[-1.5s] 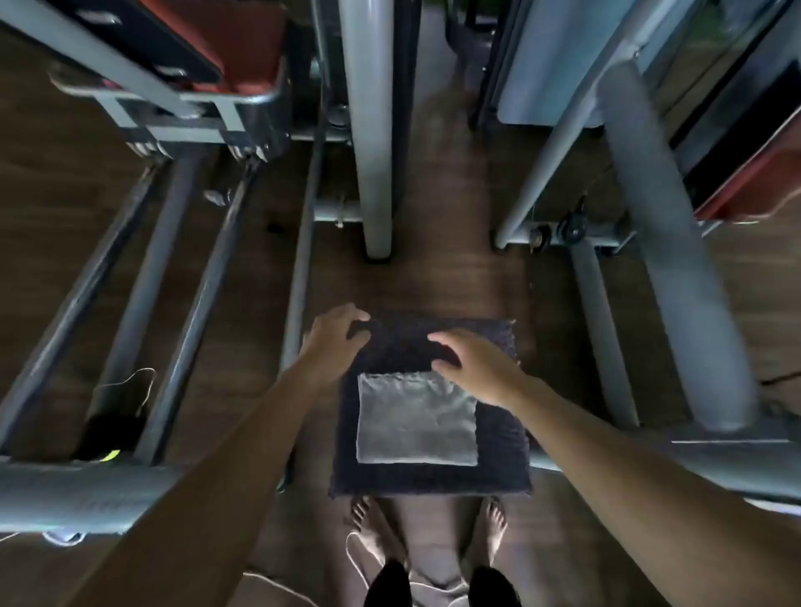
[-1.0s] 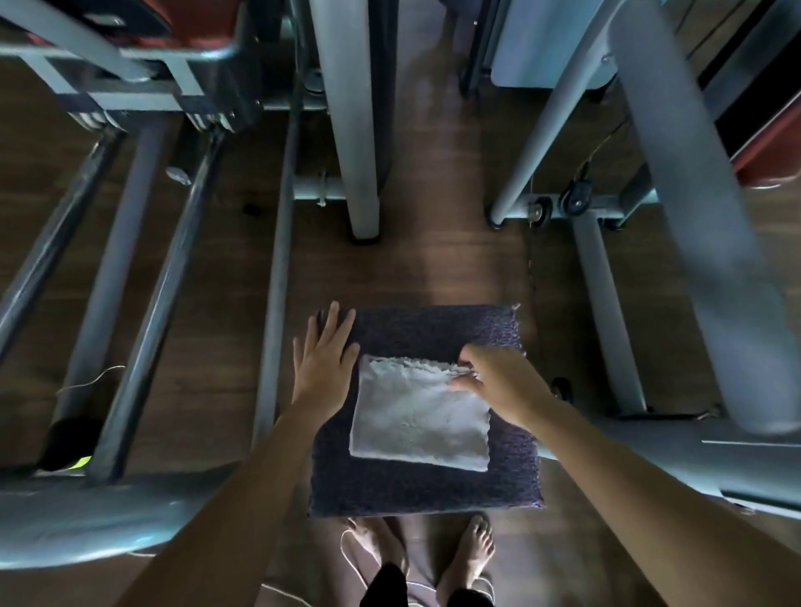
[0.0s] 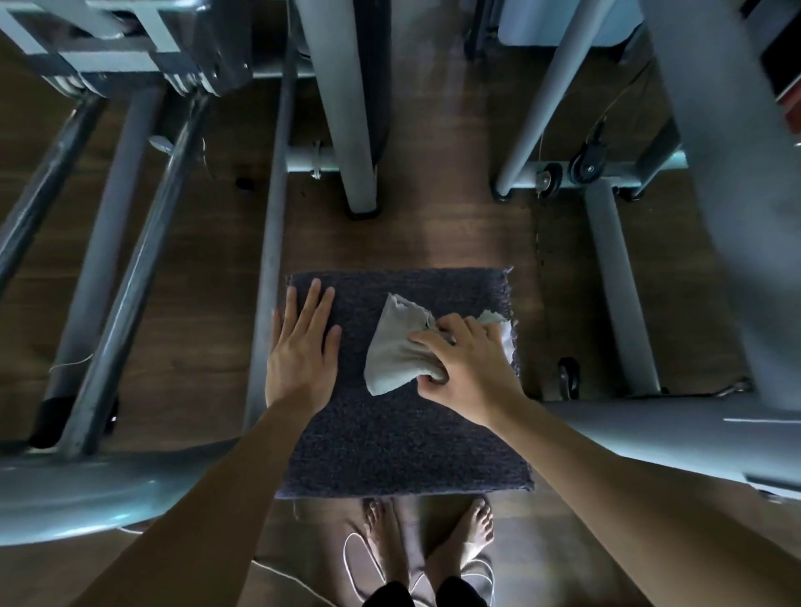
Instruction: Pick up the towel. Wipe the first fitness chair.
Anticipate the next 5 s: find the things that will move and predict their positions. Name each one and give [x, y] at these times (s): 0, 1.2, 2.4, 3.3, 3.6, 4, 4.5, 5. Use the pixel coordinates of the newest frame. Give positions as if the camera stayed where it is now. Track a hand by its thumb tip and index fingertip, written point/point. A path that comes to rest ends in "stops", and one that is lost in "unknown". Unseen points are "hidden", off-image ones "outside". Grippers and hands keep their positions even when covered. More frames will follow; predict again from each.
light grey towel: [419, 347] hidden hidden hidden hidden hidden outside outside

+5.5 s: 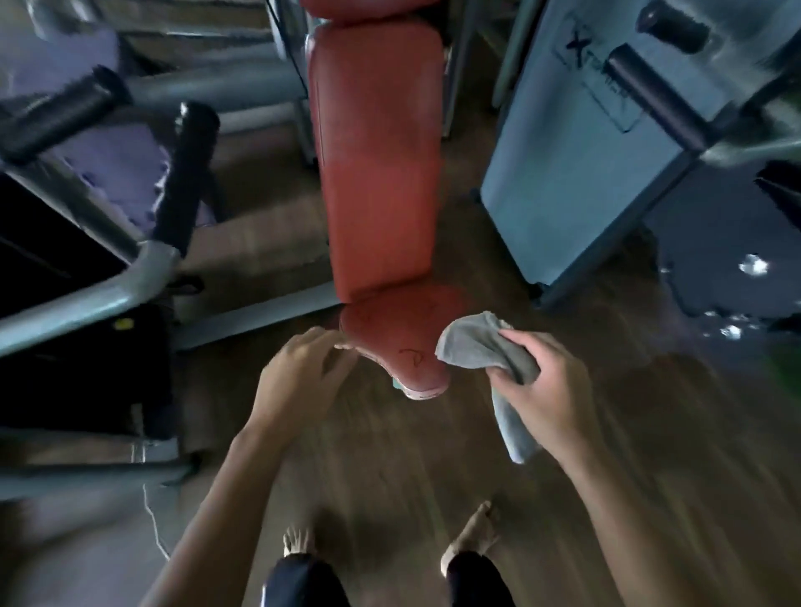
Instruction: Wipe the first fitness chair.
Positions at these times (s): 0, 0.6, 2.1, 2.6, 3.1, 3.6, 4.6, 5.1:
light grey towel: [494, 353] [416, 336] [420, 362] [424, 364] [423, 330] [427, 326] [417, 304] [438, 339]
left hand: [352, 349]/[356, 346] [374, 341]/[377, 332] [375, 348]/[374, 336] [379, 347]/[373, 333] [393, 343]/[388, 326] stops
right hand: [495, 369]/[500, 333] [418, 338]/[412, 325] [411, 364]/[406, 357] [414, 367]/[409, 359] [415, 333]/[409, 324] [421, 326]/[413, 321] [408, 304]/[405, 302] [432, 340]/[421, 332]

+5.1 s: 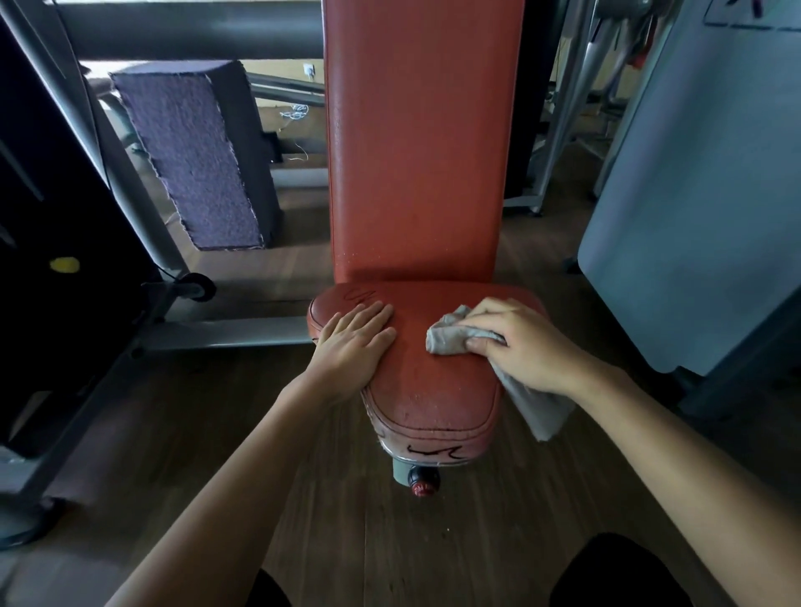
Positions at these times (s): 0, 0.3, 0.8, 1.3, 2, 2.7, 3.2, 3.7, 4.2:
light grey towel: [482, 344] [484, 363] [505, 469] [423, 501] [443, 491] [466, 492] [471, 496] [526, 417] [510, 387]
left hand: [389, 325]/[391, 302] [389, 324]/[391, 304] [399, 335]/[409, 326] [395, 366]/[425, 348] [392, 367]/[423, 346] [390, 366]/[423, 348] [402, 362]/[426, 345] [462, 344]/[449, 328] [453, 346]/[443, 320]
right hand: [467, 342]/[449, 323] [458, 355]/[452, 331] [483, 450]/[514, 398] [415, 477]/[430, 458] [434, 467]/[451, 452] [460, 472]/[479, 453] [470, 477]/[488, 452] [533, 379]/[535, 362] [507, 373]/[512, 359]

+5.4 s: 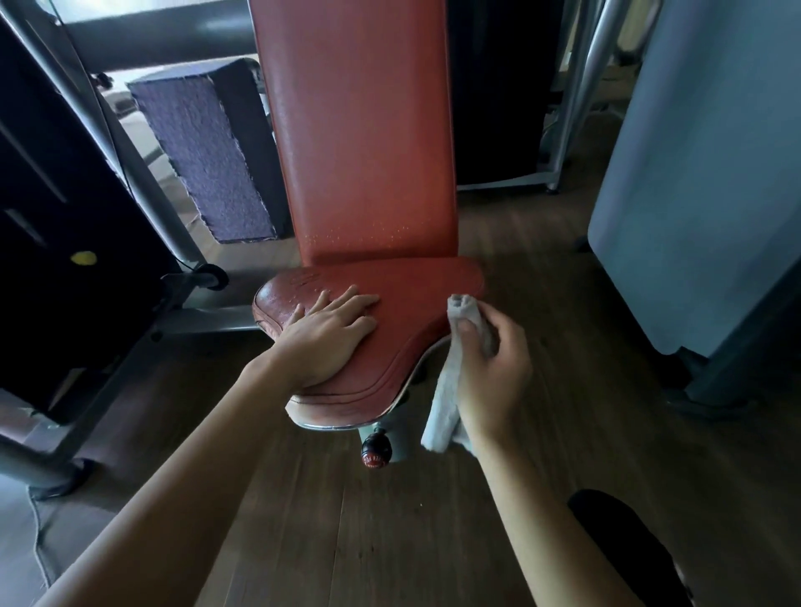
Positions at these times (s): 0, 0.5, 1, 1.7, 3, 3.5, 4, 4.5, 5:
light grey towel: [456, 350] [455, 337] [445, 339] [450, 326] [455, 329] [472, 315] [487, 302] [485, 313] [480, 297]
left hand: [372, 315]/[382, 293] [386, 308]/[393, 285] [387, 306]/[395, 281] [391, 299]/[398, 275] [410, 291]/[402, 273] unknown
right hand: [462, 319]/[470, 304] [460, 314]/[469, 305] [448, 318]/[454, 309] [462, 299]/[468, 293] [454, 311]/[453, 303] unknown

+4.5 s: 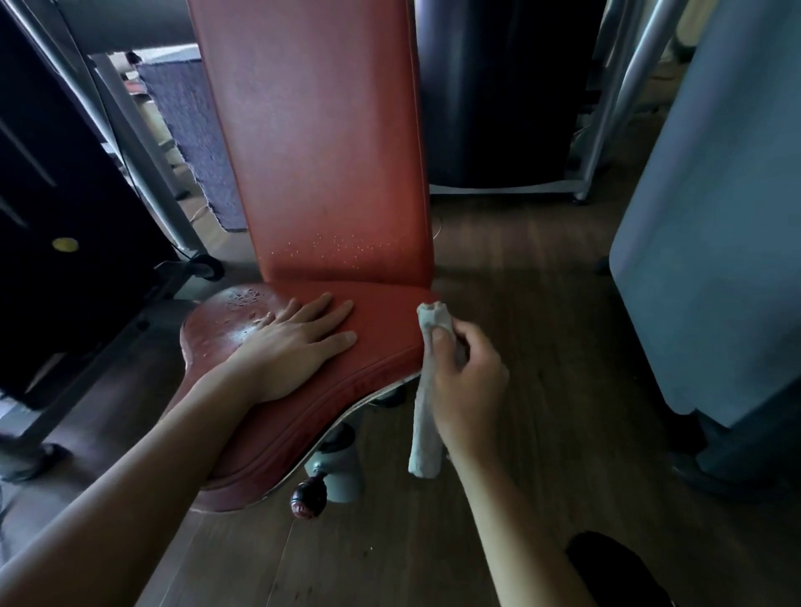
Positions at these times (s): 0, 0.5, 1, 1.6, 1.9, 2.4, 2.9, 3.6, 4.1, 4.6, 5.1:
light grey towel: [429, 369] [425, 349] [377, 323] [406, 294] [428, 298] [404, 297] [406, 299] [362, 290] [344, 285] [336, 294] [323, 320]
left hand: [351, 333]/[352, 298] [342, 343]/[342, 307] [284, 329]/[286, 315] [306, 334]/[302, 299] [303, 333]/[299, 296] [299, 331]/[299, 295] [295, 331]/[296, 296] [275, 329]/[280, 298] [272, 329]/[266, 297] [233, 320]/[247, 301] [214, 303]/[234, 300]
right hand: [441, 325]/[436, 324] [427, 312]/[427, 308] [346, 316]/[340, 291] [368, 278]/[361, 276] [400, 290]/[386, 277] [371, 285]/[353, 283] [367, 286]/[365, 284] [332, 292]/[328, 281] [314, 291]/[308, 280] [321, 297]/[310, 278] [329, 334]/[329, 282]

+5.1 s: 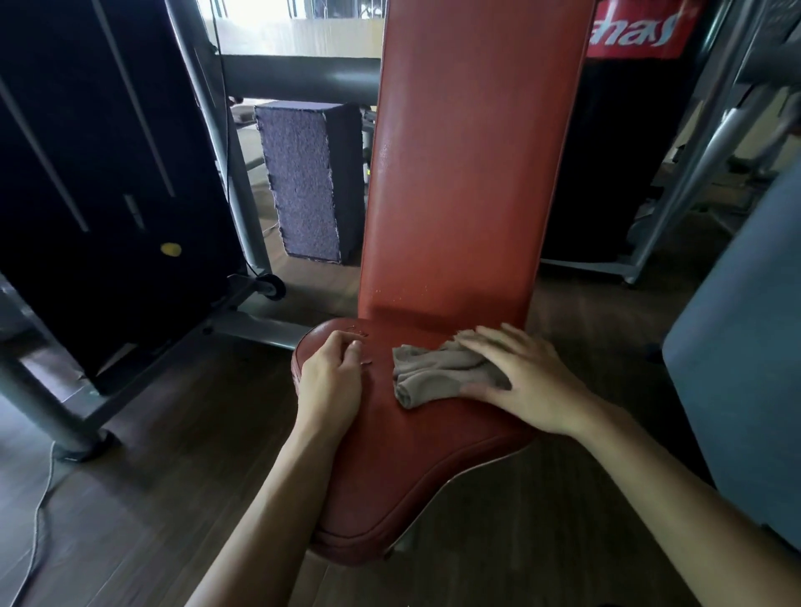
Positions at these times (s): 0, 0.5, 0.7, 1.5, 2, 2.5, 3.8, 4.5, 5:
light grey towel: [448, 373] [452, 386] [431, 379] [379, 325] [371, 329] [357, 339] [370, 323] [384, 324] [359, 348]
left hand: [353, 339]/[368, 340] [445, 404]/[444, 352] [414, 391]/[433, 358] [381, 320]/[396, 319] [375, 327]/[396, 321] [362, 344]/[382, 337] [377, 322]/[398, 317] [398, 323]/[409, 325] [369, 359]/[387, 343]
right hand: [460, 388]/[451, 338] [498, 350]/[474, 341] [476, 351]/[462, 343] [415, 340]/[434, 327] [440, 346]/[449, 329] [435, 342]/[443, 327] [396, 359]/[424, 333] [391, 360]/[423, 337] [440, 354]/[436, 347]

